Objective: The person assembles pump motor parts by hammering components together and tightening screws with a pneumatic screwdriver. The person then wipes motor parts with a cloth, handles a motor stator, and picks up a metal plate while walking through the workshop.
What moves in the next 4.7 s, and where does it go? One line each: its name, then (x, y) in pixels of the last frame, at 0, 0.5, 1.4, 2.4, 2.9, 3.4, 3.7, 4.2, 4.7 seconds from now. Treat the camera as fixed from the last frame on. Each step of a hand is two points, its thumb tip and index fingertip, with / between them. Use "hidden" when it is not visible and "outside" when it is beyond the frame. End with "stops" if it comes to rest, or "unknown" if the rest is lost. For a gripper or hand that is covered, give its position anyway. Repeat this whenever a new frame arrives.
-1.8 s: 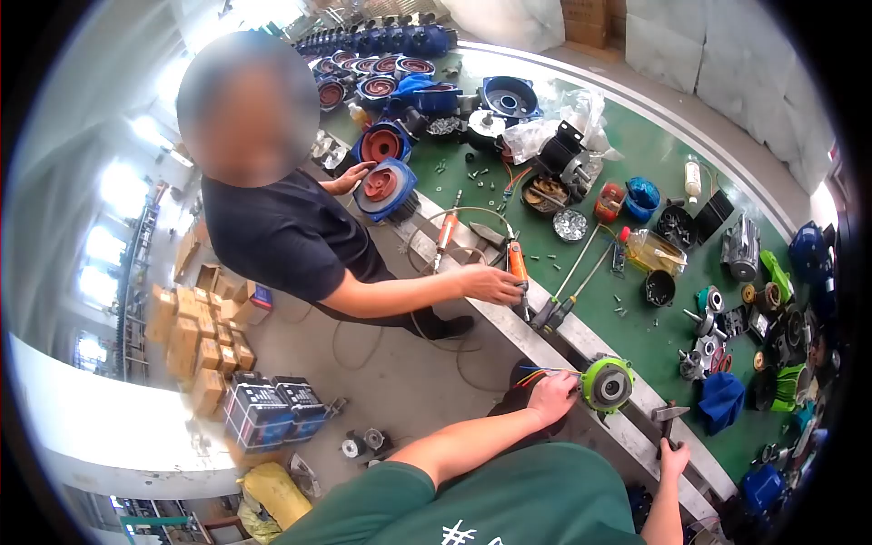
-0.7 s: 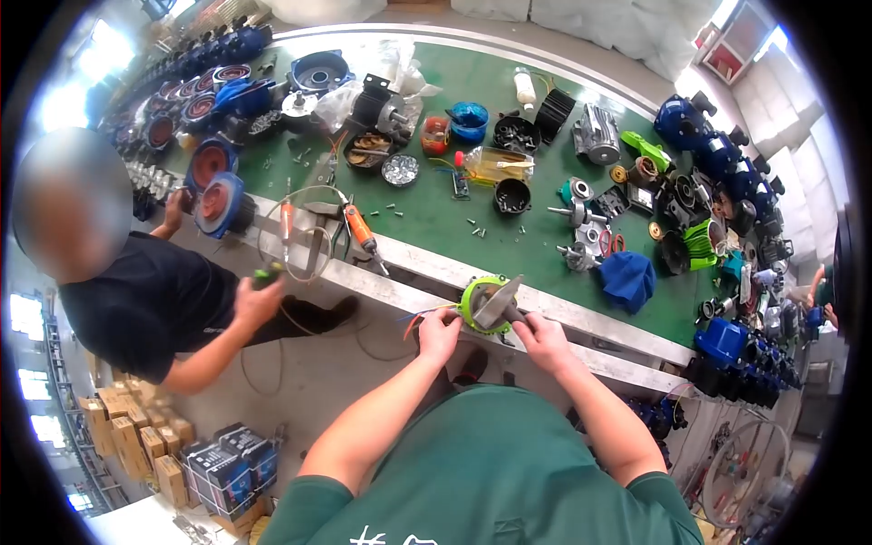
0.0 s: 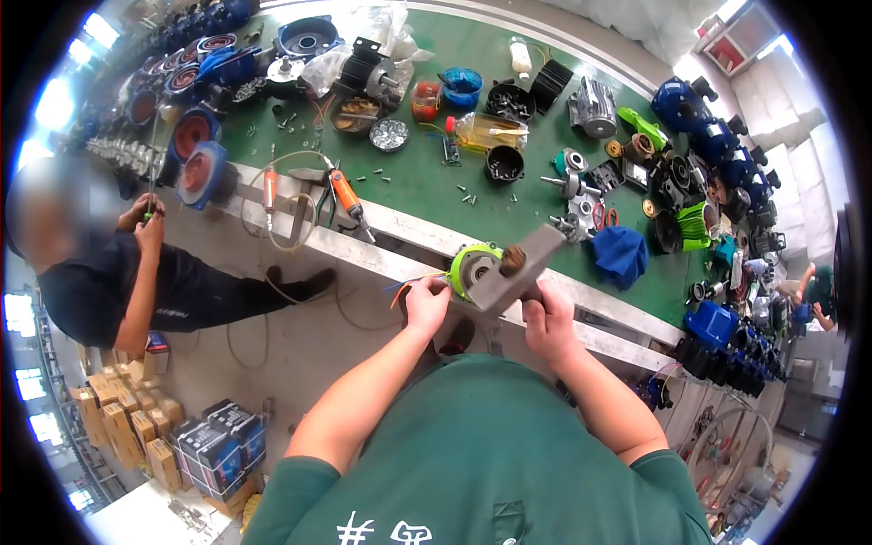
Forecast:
hammer with wooden handle: (518, 272) (488, 272) (490, 280) (574, 288) (576, 294) (576, 294) (576, 294) (569, 291) (533, 295)
lime green motor end cover: (476, 271) (476, 272) (477, 273) (477, 276) (468, 276) (601, 294) (640, 293) (645, 303) (645, 303)
right hand: (519, 301)/(523, 297) (504, 292)/(521, 302) (502, 298)/(522, 305) (573, 306)/(584, 308) (477, 300)/(469, 259) (603, 290)/(619, 283) (636, 287)/(651, 283) (557, 311)/(561, 308) (526, 309)/(530, 316)

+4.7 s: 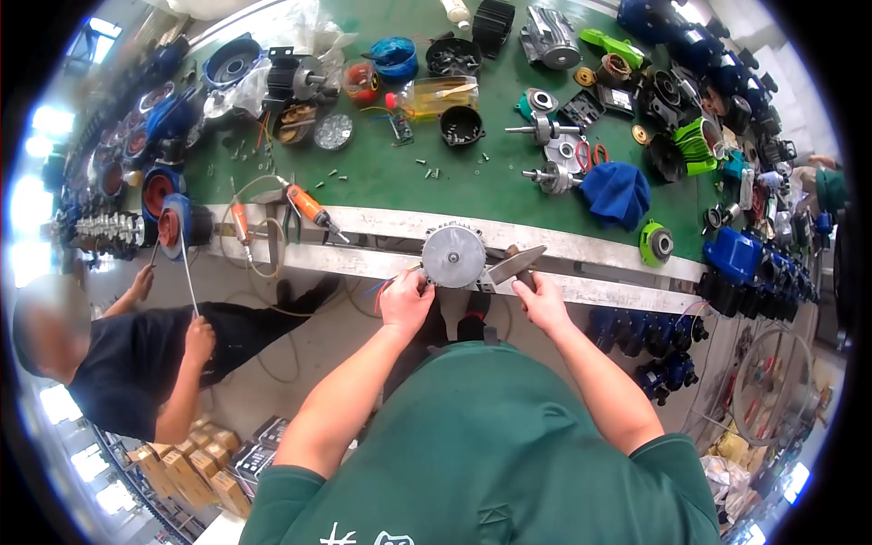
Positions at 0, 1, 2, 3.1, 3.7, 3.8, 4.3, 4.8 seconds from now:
hammer with wooden handle: (519, 267) (521, 273) (562, 247) (574, 246) stops
motor with silver disc and colored wires: (454, 256) (456, 258) (456, 255) (463, 251) (436, 257) (440, 254) (447, 243) (448, 242)
left hand: (432, 286)/(422, 287) (430, 286)/(421, 288) (430, 285)/(420, 286) (459, 266)/(448, 265) (369, 290)/(360, 275) (385, 290)/(381, 285) (367, 275)/(367, 275) (367, 278)/(369, 277)
right hand: (514, 284)/(521, 290) (515, 288)/(522, 296) (550, 261)/(553, 266) (510, 278)/(514, 265) (414, 271)/(409, 246) (417, 270)/(411, 246) (437, 255)/(431, 232) (440, 259)/(436, 235)

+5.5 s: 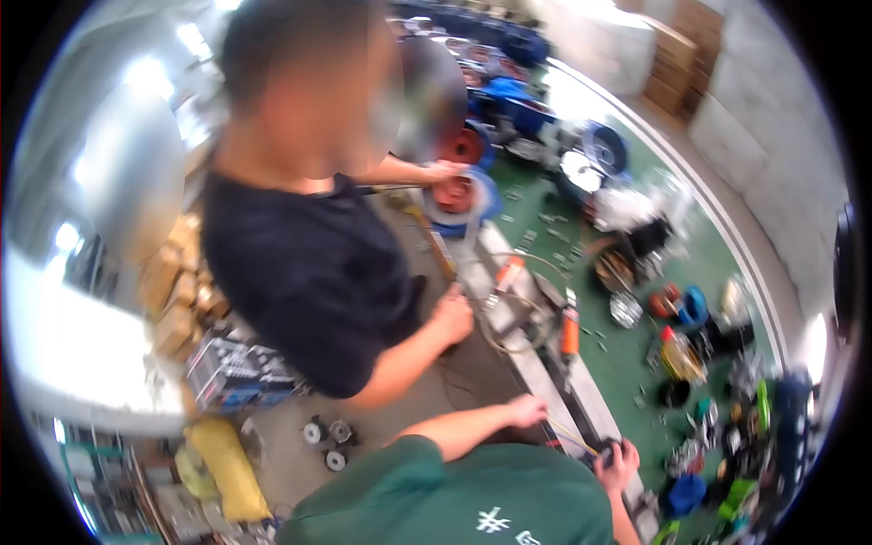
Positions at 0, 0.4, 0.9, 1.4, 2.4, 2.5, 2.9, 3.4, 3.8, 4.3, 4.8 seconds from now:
left hand: (545, 417)/(540, 416) (563, 368)/(563, 366) (589, 330)/(593, 328) (625, 384)/(625, 380) (603, 349)/(603, 340) (602, 345)/(604, 342) (612, 413)/(612, 413) (611, 450)/(612, 449) (624, 445)/(624, 444) stops
right hand: (600, 460)/(614, 445) (603, 459)/(617, 447) (603, 459)/(620, 446) (623, 441)/(631, 433) (630, 505)/(634, 499) (627, 509)/(633, 502) (615, 502)/(621, 495) (608, 496)/(612, 493) stops

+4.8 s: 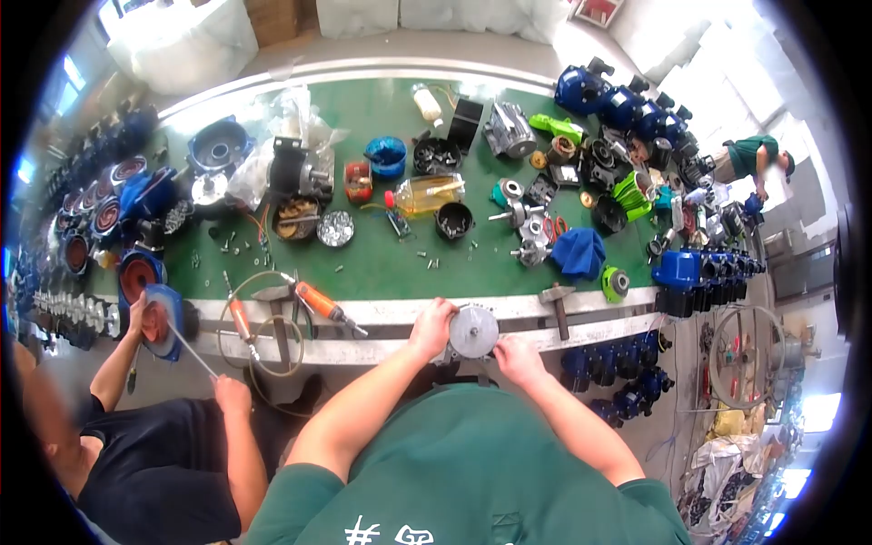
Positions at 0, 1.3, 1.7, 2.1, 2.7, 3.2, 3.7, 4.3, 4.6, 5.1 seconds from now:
small silver screw: (338, 268) (338, 268) (338, 268) (333, 256) (406, 307) hidden hidden hidden hidden hidden
left hand: (452, 316)/(454, 311) (454, 317)/(454, 313) (399, 303)/(399, 286) (346, 269)/(335, 262) (407, 310)/(408, 310) (456, 356)/(452, 353) (455, 360)/(452, 357) (451, 355)/(446, 353) (457, 357)/(452, 355) (462, 352)/(456, 349)
right hand: (495, 352)/(500, 349) (495, 352)/(505, 357) (494, 354)/(503, 354) (495, 353)/(504, 351) (494, 350)/(504, 350) (524, 348)/(530, 351) (550, 350)/(550, 349) (545, 325)/(542, 322) (495, 281)/(491, 280) (444, 265)/(441, 256)

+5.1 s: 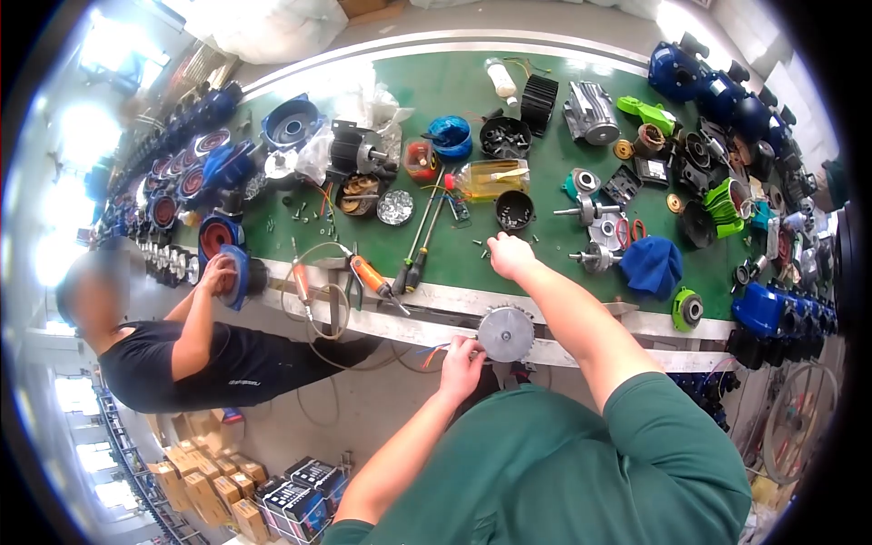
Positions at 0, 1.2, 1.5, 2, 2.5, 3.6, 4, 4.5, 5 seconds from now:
motor with silver disc and colored wires: (505, 332) (503, 337) (507, 341) (495, 364) (495, 359) (506, 339) stops
left hand: (486, 355)/(480, 350) (484, 348)/(479, 340) (521, 344)/(520, 337) (541, 360)/(538, 352) (535, 352)/(532, 345) (482, 354)/(478, 347) stops
right hand: (495, 258)/(495, 247) (514, 311)/(515, 309) (527, 342)/(526, 336) (551, 344)/(546, 332) (544, 346)/(537, 336) (556, 309)/(556, 297) (535, 314)/(534, 303) (531, 322)/(531, 318) (535, 323)/(541, 323)

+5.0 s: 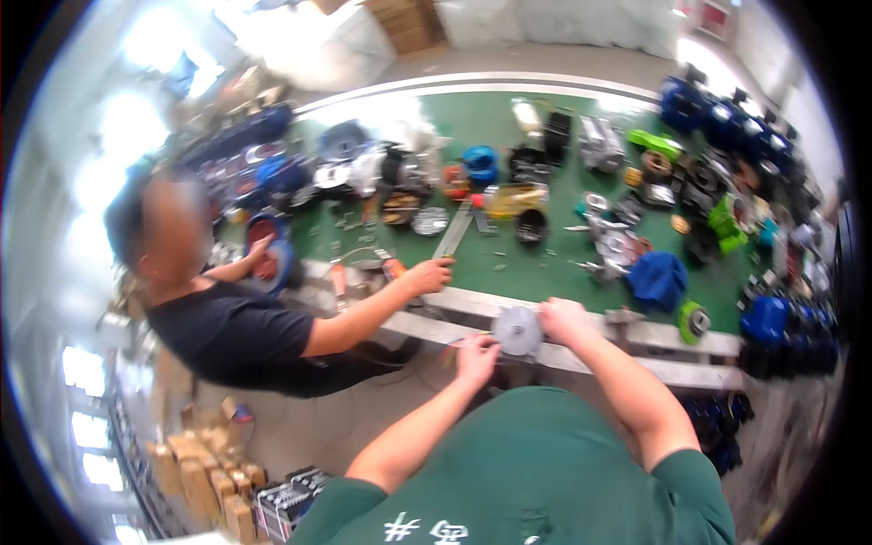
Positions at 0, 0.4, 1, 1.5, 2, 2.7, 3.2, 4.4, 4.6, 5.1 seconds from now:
large orange pneumatic screwdriver: (396, 272) (396, 272) (396, 272) (396, 272) (396, 272) (396, 272) (396, 272) (392, 260) (407, 270) (352, 296)
left hand: (496, 347)/(493, 343) (496, 347)/(490, 346) (494, 347)/(489, 344) (489, 351)/(490, 346) (494, 351)/(493, 340) (486, 350)/(488, 341) (481, 347)/(487, 342) (414, 282)/(405, 282) (436, 295)/(430, 299) (380, 310)/(375, 312)
right hand: (544, 316)/(550, 319) (541, 315)/(547, 315) (539, 316)/(548, 318) (537, 308)/(547, 312) (540, 308)/(551, 313) (538, 314)/(547, 316) (541, 306)/(554, 315) (530, 290)/(533, 297) (457, 283)/(463, 270) (451, 303)/(456, 296)

